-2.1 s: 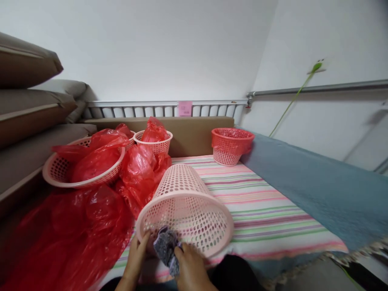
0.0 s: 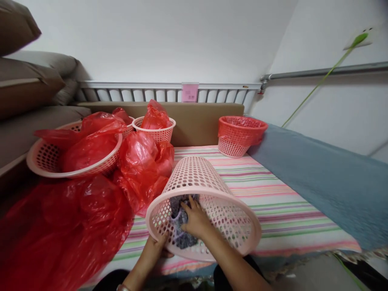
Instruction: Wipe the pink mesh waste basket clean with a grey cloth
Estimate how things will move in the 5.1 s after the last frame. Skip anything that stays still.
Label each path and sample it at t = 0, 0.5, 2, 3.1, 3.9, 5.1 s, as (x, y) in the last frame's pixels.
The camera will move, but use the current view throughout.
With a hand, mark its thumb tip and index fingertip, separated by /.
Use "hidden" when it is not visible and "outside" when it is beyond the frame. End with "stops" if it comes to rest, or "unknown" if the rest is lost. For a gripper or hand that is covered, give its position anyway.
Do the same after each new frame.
grey cloth: (183, 221) (182, 200) (178, 208) hidden (177, 220) (176, 211)
left hand: (170, 228)/(169, 222) (172, 230)/(171, 224) (166, 229)/(166, 218) (171, 231)/(169, 220) (163, 229)/(162, 218) (167, 231)/(166, 218)
right hand: (186, 227)/(182, 202) (184, 181)/(184, 175) (179, 198)/(182, 188) (181, 186)/(181, 182) (182, 220)/(188, 197) (179, 211)/(177, 203)

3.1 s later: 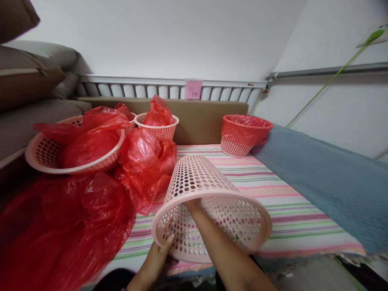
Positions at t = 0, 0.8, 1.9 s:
pink mesh waste basket: (206, 207) (199, 211) (200, 207)
grey cloth: hidden (180, 220) (179, 210)
left hand: (174, 232)/(172, 220) (166, 229)/(164, 218) (170, 231)/(168, 217)
right hand: (184, 186)/(183, 181) (185, 220)/(191, 197) (181, 211)/(180, 203)

